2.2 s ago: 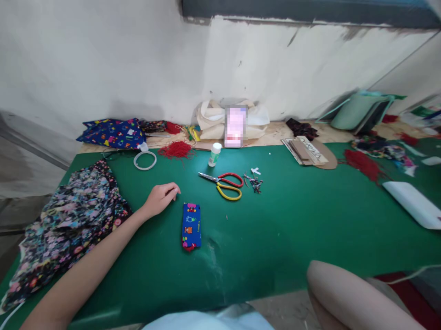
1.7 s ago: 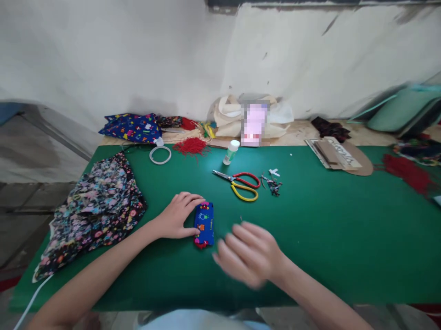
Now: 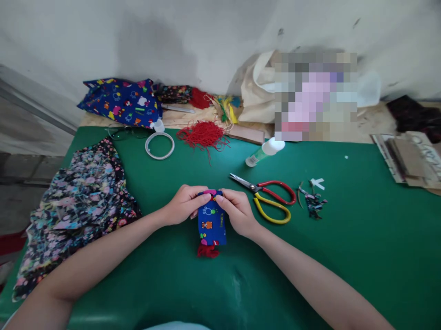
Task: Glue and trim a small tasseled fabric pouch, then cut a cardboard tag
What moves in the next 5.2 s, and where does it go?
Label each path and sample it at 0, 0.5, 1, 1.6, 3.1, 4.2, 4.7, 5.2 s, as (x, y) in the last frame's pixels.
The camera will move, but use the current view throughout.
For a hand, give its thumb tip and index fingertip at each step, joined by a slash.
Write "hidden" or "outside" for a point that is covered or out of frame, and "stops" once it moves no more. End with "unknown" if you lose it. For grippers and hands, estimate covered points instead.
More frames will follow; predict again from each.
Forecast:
blue patterned fabric pouch with red tassel: (211, 218) (211, 220) (211, 221) (214, 204) (208, 179) stops
left hand: (213, 195)/(205, 207) (214, 198)/(204, 210) (213, 199)/(198, 212) (217, 201)/(202, 216) (212, 195)/(202, 209) (219, 197)/(205, 212) (214, 197)/(204, 210) (209, 198)/(195, 213)
right hand: (214, 194)/(225, 209) (211, 195)/(225, 210) (213, 196)/(228, 211) (222, 188)/(227, 206) (218, 191)/(223, 203) (223, 185)/(222, 197) (222, 188)/(222, 204) (215, 191)/(228, 210)

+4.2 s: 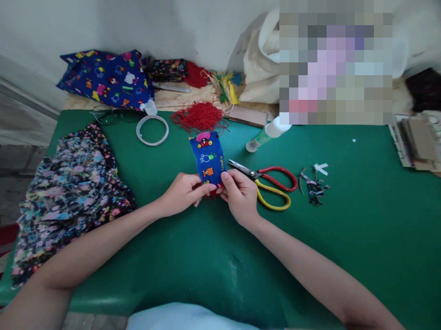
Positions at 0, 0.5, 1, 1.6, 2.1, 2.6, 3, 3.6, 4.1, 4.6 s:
blue patterned fabric pouch with red tassel: (208, 163) (208, 161) (206, 164) (206, 162) (208, 162) (212, 155) (226, 169) (202, 209) (212, 211) (212, 211)
white and green glue tube: (267, 134) (267, 134) (267, 134) (267, 134) (267, 134) (267, 134) (267, 134) (267, 134) (267, 134) (227, 182)
left hand: (217, 184)/(203, 199) (212, 185)/(202, 198) (206, 186)/(192, 201) (209, 182)/(198, 199) (207, 183)/(202, 194) (202, 173)/(206, 178) (208, 186)/(207, 194) (193, 189)/(191, 196) (207, 190)/(210, 191) (203, 196)/(203, 199)
right hand: (221, 171)/(220, 184) (221, 174)/(220, 191) (212, 178)/(226, 197) (216, 177)/(225, 196) (215, 179)/(223, 197) (212, 182)/(216, 193) (211, 182)/(211, 186) (279, 183)/(248, 177) (249, 140)/(258, 133) (215, 184)/(216, 186)

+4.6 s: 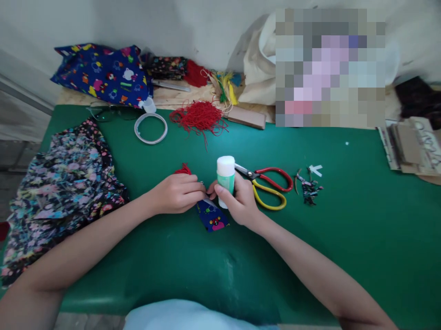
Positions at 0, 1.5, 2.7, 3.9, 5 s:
white and green glue tube: (225, 182) (228, 178) (202, 188) (198, 194) (239, 214)
left hand: (201, 195)/(201, 199) (196, 208)/(202, 204) (194, 207)/(200, 204) (197, 207)/(200, 205) (196, 212)/(196, 211)
right hand: (214, 183)/(214, 186) (229, 177)/(231, 170) (200, 181)/(198, 192) (204, 175)/(208, 183) (246, 216)/(262, 190)

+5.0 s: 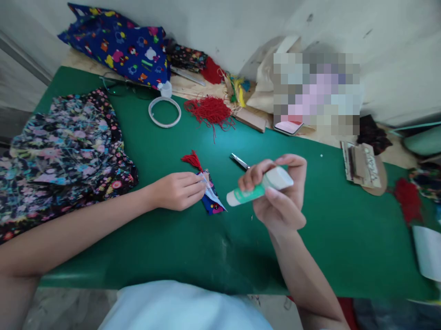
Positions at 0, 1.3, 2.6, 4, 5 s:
white and green glue tube: (259, 187) (290, 169) (264, 140) stops
left hand: (203, 195)/(202, 194) (199, 198)/(210, 194) (202, 201)/(206, 199) (201, 199)/(210, 188) (203, 204)/(206, 189)
right hand: (266, 189)/(277, 171) (259, 154)/(258, 152) (213, 183)/(218, 187) (215, 178)/(213, 170) (211, 168)/(212, 171)

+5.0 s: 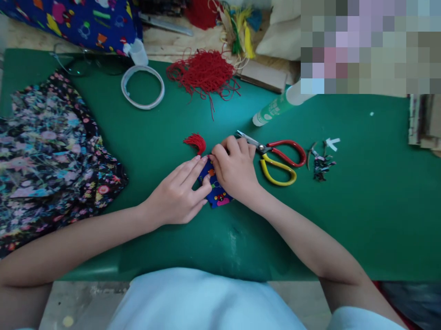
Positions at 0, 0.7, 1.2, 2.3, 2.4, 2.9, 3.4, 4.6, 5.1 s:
blue patterned fabric pouch with red tassel: (214, 183) (215, 183) (214, 181) (217, 183) (217, 184) (209, 183) (209, 180) (213, 191) (213, 196)
left hand: (204, 197)/(207, 179) (208, 207)/(211, 165) (209, 214)/(217, 170) (206, 198)/(219, 186) (204, 191)/(214, 182) (201, 171)/(199, 168) (199, 169)/(197, 143) (206, 175)/(205, 174) (206, 178)/(206, 177)
right hand: (211, 154)/(213, 155) (215, 162)/(214, 160) (219, 160)/(215, 160) (211, 157)/(211, 156) (211, 155)/(212, 157) (203, 170)/(208, 166) (204, 166)/(212, 162) (204, 166)/(210, 176) (206, 166)/(213, 178)

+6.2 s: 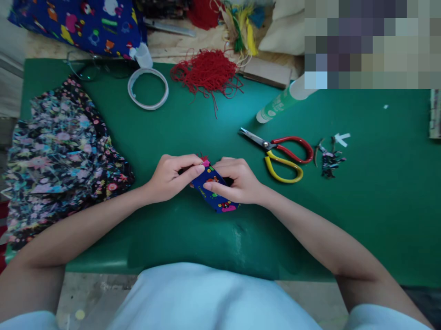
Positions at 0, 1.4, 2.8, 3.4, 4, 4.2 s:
blue patterned fabric pouch with red tassel: (215, 188) (208, 171) (211, 153) (211, 155) (210, 159) (213, 162)
left hand: (206, 167)/(204, 176) (199, 179)/(205, 135) (202, 164)/(205, 137) (204, 153)/(200, 151) (201, 156)/(206, 135) (201, 154)/(206, 139)
right hand: (204, 185)/(222, 187) (214, 176)/(222, 186) (212, 167)/(215, 165) (207, 170)/(211, 158) (207, 170)/(210, 164) (206, 179)/(210, 161)

